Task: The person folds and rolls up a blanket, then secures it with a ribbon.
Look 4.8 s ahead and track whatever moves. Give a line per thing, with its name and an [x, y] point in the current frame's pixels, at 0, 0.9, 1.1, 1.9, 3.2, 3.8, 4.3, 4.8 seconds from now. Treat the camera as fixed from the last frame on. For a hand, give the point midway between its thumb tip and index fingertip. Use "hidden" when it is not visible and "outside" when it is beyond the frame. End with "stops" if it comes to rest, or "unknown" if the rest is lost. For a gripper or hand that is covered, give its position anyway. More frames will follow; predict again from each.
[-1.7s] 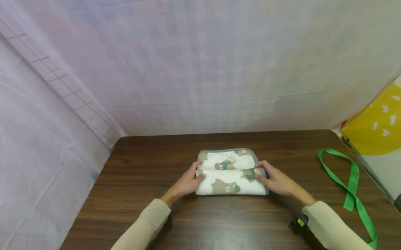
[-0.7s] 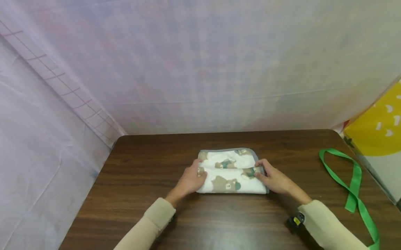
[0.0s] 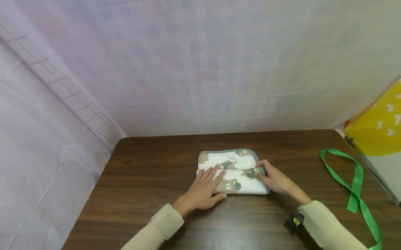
white bear-print blanket: [231, 172] [231, 173] [231, 172] [231, 172] [233, 184] [233, 180] stops
right hand: [259, 169] [247, 184] [248, 184] [251, 178] [254, 177] [255, 164] stops

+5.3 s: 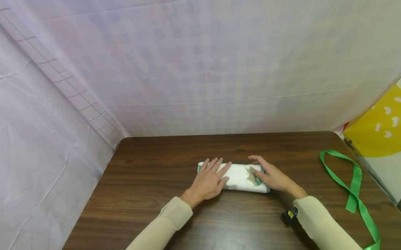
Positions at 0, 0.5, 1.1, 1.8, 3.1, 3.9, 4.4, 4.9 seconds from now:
white bear-print blanket: [233, 176] [233, 177] [233, 176] [233, 175] [229, 161] stops
right hand: [254, 163] [256, 164] [246, 177] [246, 176] [241, 161] [239, 161] [250, 156] [291, 151]

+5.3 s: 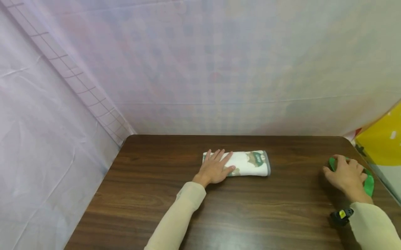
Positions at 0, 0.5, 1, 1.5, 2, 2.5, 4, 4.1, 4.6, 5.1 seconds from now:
green satin ribbon: [333, 161] [332, 162] [326, 166] [292, 172] [262, 187] [249, 197] [236, 184] stops
right hand: [331, 160] [332, 164] [327, 163] [295, 167] [266, 181] [264, 189] [309, 179] [311, 178] [315, 177] [315, 181]

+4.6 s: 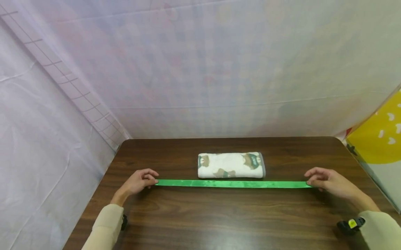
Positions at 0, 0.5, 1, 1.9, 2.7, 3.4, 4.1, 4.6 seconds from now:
left hand: [165, 177] [163, 178] [163, 179] [175, 164] [214, 160] [230, 162] [224, 160] [224, 157]
right hand: [309, 177] [310, 181] [309, 182] [294, 171] [258, 165] [247, 166] [246, 162] [248, 159]

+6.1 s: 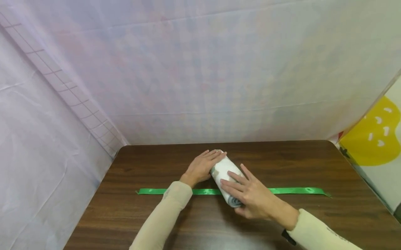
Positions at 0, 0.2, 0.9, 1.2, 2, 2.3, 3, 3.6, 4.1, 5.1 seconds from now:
white bear-print blanket: [228, 178] [230, 181] [233, 188] [232, 190] stops
green satin ribbon: [216, 192] [216, 192] [216, 192] [216, 192] [216, 192] [216, 192] [216, 192] [216, 192] [215, 185] [213, 184]
left hand: [224, 163] [229, 163] [234, 167] [234, 170] unknown
right hand: [233, 195] [231, 202] [229, 212] [228, 217] [225, 222] [225, 223] [252, 194] [290, 183] [296, 187] [297, 177]

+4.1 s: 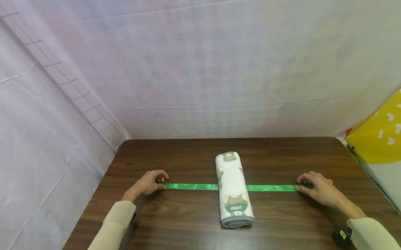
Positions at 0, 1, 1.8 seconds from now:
right hand: [299, 185] [301, 175] [290, 154]

